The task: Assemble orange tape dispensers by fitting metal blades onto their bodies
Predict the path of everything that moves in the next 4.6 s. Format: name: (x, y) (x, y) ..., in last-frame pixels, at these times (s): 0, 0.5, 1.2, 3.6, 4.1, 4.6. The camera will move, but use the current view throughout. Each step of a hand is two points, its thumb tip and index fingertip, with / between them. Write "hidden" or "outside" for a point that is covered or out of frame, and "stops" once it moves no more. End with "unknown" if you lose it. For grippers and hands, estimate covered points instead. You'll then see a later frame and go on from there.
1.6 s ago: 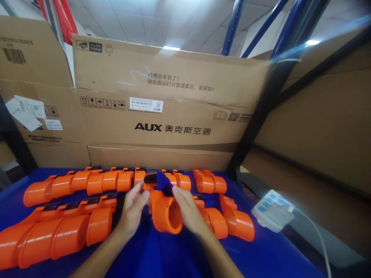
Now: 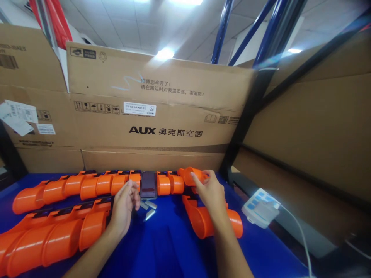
orange tape dispenser: hidden hidden (203, 180) hidden (140, 214) (141, 214)
small metal blade: (151, 205) (151, 205) (151, 205) (158, 190) (162, 182) (163, 182)
right hand: (194, 173)/(201, 173) (192, 175)/(200, 175) (201, 184)/(204, 177) (162, 193)/(163, 196) (167, 182)/(165, 186) (166, 183)/(164, 186)

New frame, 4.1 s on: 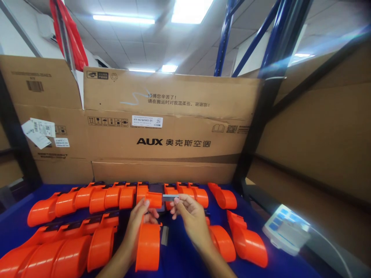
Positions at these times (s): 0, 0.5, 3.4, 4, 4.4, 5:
orange tape dispenser: (148, 233) (149, 233) (139, 225) (154, 235) (157, 242) (155, 242)
small metal blade: (170, 197) (171, 196) (141, 186) (165, 197) (160, 199) (157, 199)
left hand: (150, 198)/(152, 208) (151, 198)/(154, 212) (134, 192)/(137, 205) (153, 202)/(153, 206) (158, 208)/(159, 207) (157, 209)/(156, 210)
right hand: (175, 197)/(173, 200) (175, 198)/(173, 200) (159, 214)/(154, 211) (173, 202)/(171, 192) (169, 206)/(167, 193) (178, 198)/(171, 200)

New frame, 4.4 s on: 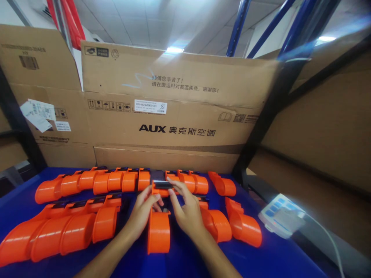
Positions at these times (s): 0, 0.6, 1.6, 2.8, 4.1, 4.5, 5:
small metal blade: (162, 184) (159, 184) (158, 184) (154, 184) (158, 186) stops
small blue plastic clip: hidden hidden hidden (162, 201) (169, 196) (168, 195) (166, 194)
right hand: (171, 190)/(169, 179) (180, 184)/(173, 186) (175, 198)/(180, 204) (168, 207)/(166, 199) (169, 196)/(172, 203) stops

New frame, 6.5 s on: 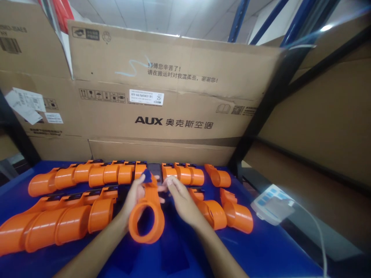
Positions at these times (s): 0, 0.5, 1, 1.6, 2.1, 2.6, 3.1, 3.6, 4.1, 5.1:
orange tape dispenser: hidden hidden hidden (148, 199) (146, 204) (155, 209) (163, 199) (161, 199) (147, 183) (145, 184)
small blue plastic clip: hidden hidden hidden (136, 170) (135, 172) (147, 179) (151, 181) (150, 183) hidden hidden
blue plastic guard plate: hidden hidden hidden (162, 182) (162, 184) (174, 178) (166, 182) (164, 184) (163, 189) (162, 192)
right hand: (166, 181)/(163, 189) (154, 217)/(157, 224) (163, 198)/(161, 204) (169, 179)/(169, 172) (166, 180)/(162, 172) (175, 175)/(176, 169) (166, 185)/(164, 173) (164, 188)/(162, 175) (157, 197)/(163, 175) (157, 199)/(161, 173)

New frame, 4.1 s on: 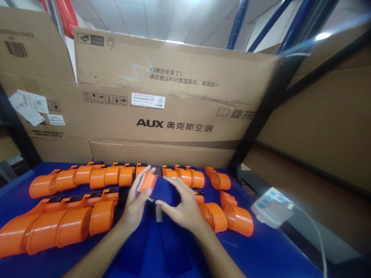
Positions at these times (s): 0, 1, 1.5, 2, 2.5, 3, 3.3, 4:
orange tape dispenser: (148, 185) (147, 186) (161, 215) (149, 190) (208, 163) (214, 175) (215, 178) (214, 185)
small metal blade: hidden hidden (147, 181) (126, 172) (189, 142) hidden hidden hidden
small blue plastic clip: hidden hidden hidden (132, 167) (195, 144) hidden hidden hidden
blue plastic guard plate: (165, 191) (163, 194) (160, 190) (142, 179) hidden hidden hidden hidden
left hand: (150, 186)/(148, 168) (154, 187)/(147, 173) (148, 183)/(151, 178) (130, 170)/(135, 170) (132, 174)/(139, 171) (135, 176)/(140, 172) (138, 177)/(141, 173) (150, 181)/(148, 178)
right hand: (159, 199)/(164, 177) (158, 202)/(163, 175) (167, 188)/(157, 188) (155, 210)/(158, 184) (218, 169)/(219, 167) (214, 169)/(223, 177) (212, 173)/(221, 174) (219, 175)/(229, 170)

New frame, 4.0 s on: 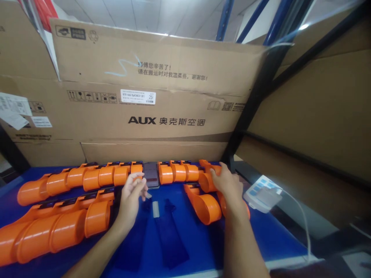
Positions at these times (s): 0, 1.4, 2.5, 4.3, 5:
orange tape dispenser: (217, 169) (212, 151) (141, 191) (147, 207) (145, 207)
small metal blade: (147, 195) hidden hidden (164, 176) (167, 172)
right hand: (213, 168)/(221, 162) (220, 161)/(223, 159) (160, 203)/(161, 201) (159, 182)/(159, 172) (168, 173)/(167, 172)

